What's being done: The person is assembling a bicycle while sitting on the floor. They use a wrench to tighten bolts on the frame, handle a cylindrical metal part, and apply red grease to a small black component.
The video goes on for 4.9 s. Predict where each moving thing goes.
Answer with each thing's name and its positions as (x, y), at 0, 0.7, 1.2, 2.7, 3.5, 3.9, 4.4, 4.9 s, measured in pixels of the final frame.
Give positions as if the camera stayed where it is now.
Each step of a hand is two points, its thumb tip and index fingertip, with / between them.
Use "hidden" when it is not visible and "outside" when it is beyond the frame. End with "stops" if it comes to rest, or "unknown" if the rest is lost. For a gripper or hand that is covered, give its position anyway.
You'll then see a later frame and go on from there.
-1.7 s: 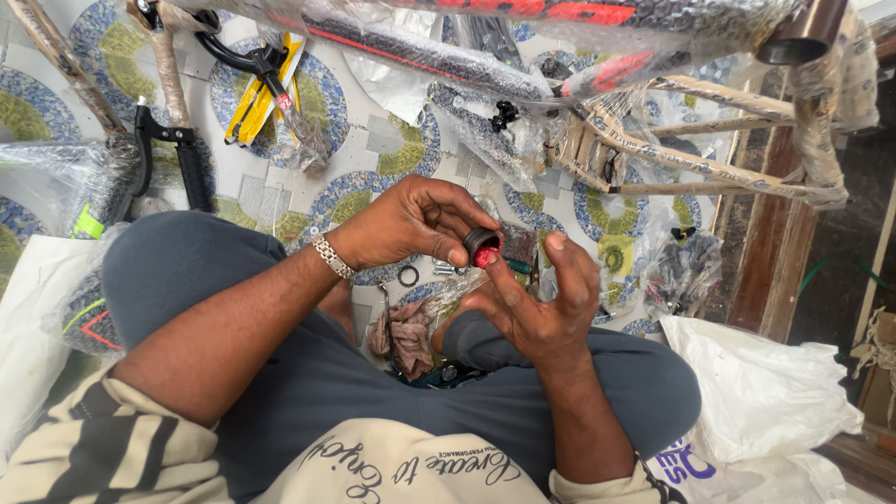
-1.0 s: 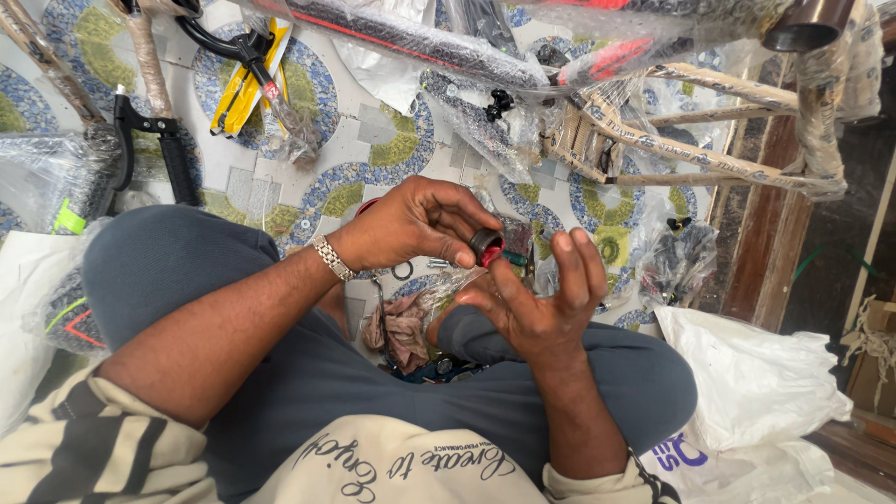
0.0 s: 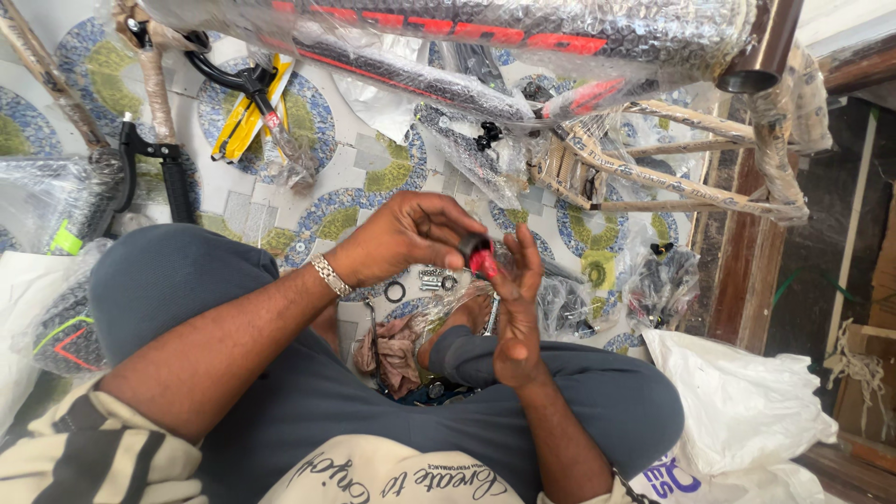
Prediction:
black bearing cup: (477, 253) (468, 241) (462, 227) (455, 244) (458, 250) (453, 248) (446, 252) (437, 248)
left hand: (459, 264)/(478, 230) (451, 253)/(469, 219) (450, 245)/(466, 208) (442, 266)/(465, 230) (443, 258)/(449, 229) (437, 270)/(465, 215) (434, 271)/(446, 237) (431, 268)/(431, 234)
right hand: (525, 350)/(484, 266) (459, 330)/(496, 254) (450, 294)/(484, 257) (455, 330)/(453, 253) (462, 356)/(462, 252) (456, 343)/(475, 258) (425, 338)/(448, 253) (517, 336)/(473, 258)

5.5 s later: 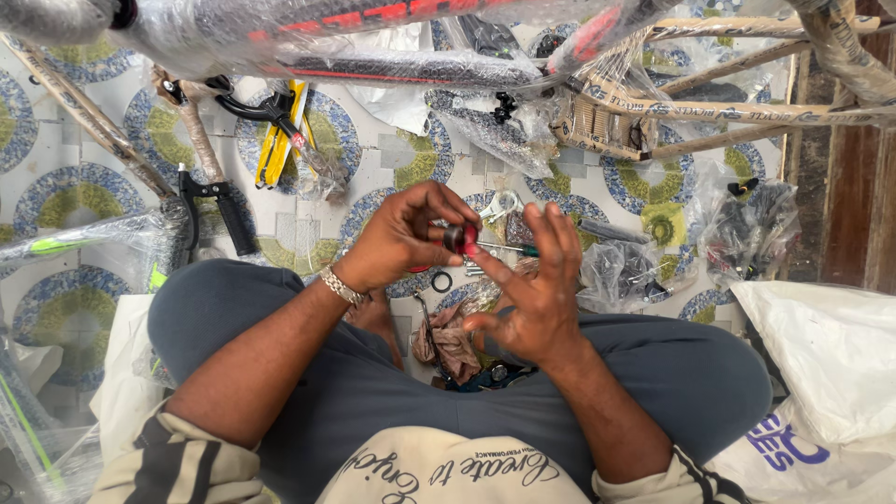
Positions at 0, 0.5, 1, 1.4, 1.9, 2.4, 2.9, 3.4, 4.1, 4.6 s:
black bearing cup: (461, 238) (422, 186) (405, 194) (397, 201) (387, 216) (387, 214) stops
black bearing cup: (493, 264) (493, 264) (493, 264) (495, 257) (491, 257) (410, 204) (315, 199) (275, 169) (294, 174) (306, 183)
left hand: (457, 257)/(450, 221) (428, 210)/(411, 173) (408, 208)/(409, 181) (404, 211)/(399, 188) (388, 215)/(387, 197) (438, 182)/(433, 197) (386, 167)/(390, 166) (421, 170)/(416, 162) (438, 181)/(428, 173) (442, 178)/(432, 171)
right hand: (465, 325)/(474, 250) (477, 291)/(488, 230) (524, 262)/(528, 241) (496, 287)/(506, 258) (494, 281)/(505, 252) (437, 226)/(473, 181) (421, 272)/(437, 245) (431, 287)/(437, 297) (434, 285)/(434, 287) (443, 270)/(442, 266)

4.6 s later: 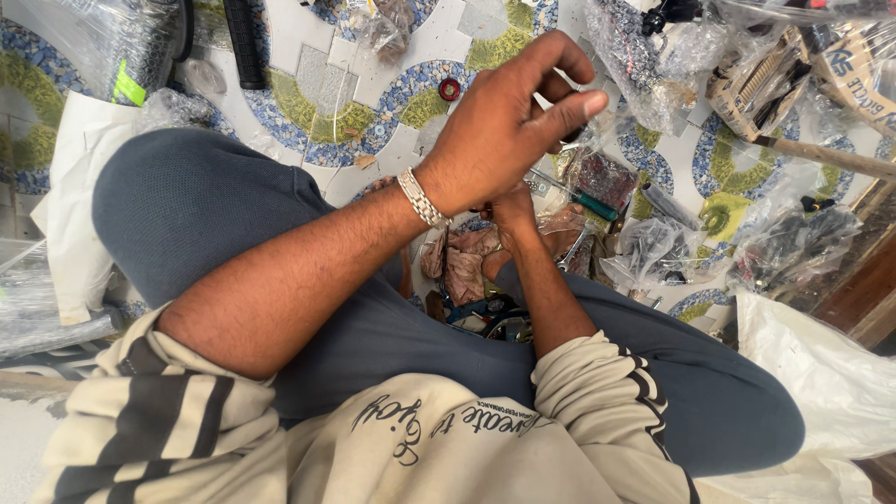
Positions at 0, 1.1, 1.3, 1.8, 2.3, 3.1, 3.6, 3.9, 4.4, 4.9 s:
black bearing cup: (571, 130) (647, 209) (656, 224) (661, 216) (660, 217) (663, 208) (665, 194) (661, 197) (661, 140) (658, 199)
ball bearing retainer ring: hidden (718, 249) (705, 244) (681, 240) (673, 228) hidden hidden hidden hidden (687, 234)
left hand: (600, 107)/(582, 85) (637, 198)/(657, 180) (648, 212)/(670, 197) (650, 212)/(670, 190) (651, 212)/(672, 187) (650, 218)/(673, 182) (641, 212)/(691, 139) (639, 207)/(679, 164) (640, 164)/(681, 110) (634, 218)/(682, 165)
right hand: (480, 182)/(480, 176) (696, 251)/(716, 245) (686, 243)/(706, 241) (670, 238)/(679, 245) (668, 234)/(669, 225) (653, 245)/(655, 223) (669, 262)/(678, 225) (649, 253)/(680, 209) (611, 251)/(624, 209) (677, 243)/(688, 225)

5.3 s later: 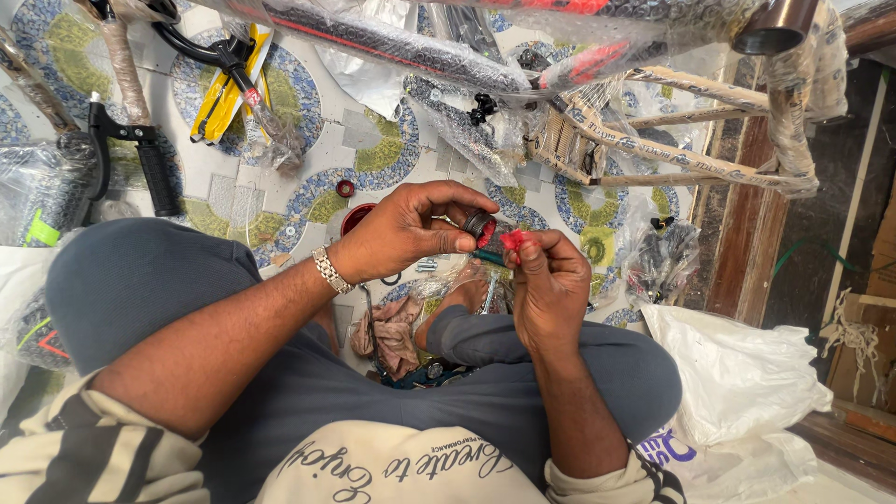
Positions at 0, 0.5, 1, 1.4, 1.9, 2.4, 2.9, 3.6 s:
black bearing cup: (480, 228) (478, 228) (471, 220) (467, 215) (468, 228) (473, 236) (466, 232) (466, 225)
ball bearing retainer ring: (515, 246) (515, 246) (523, 244) (514, 241) (502, 251) (494, 258) (491, 279) (486, 309)
left hand: (471, 250)/(493, 208) (470, 248)/(490, 207) (466, 236)/(483, 202) (462, 233)/(475, 199) (460, 246)/(477, 209) (463, 255)/(485, 217) (456, 253)/(474, 209) (457, 252)/(481, 203)
right hand: (530, 243)/(524, 243) (523, 244)/(527, 235) (537, 233)/(530, 228) (538, 239)/(530, 230) (502, 255)/(508, 243) (494, 254)/(500, 248) (484, 266)/(468, 240) (487, 298)/(476, 230)

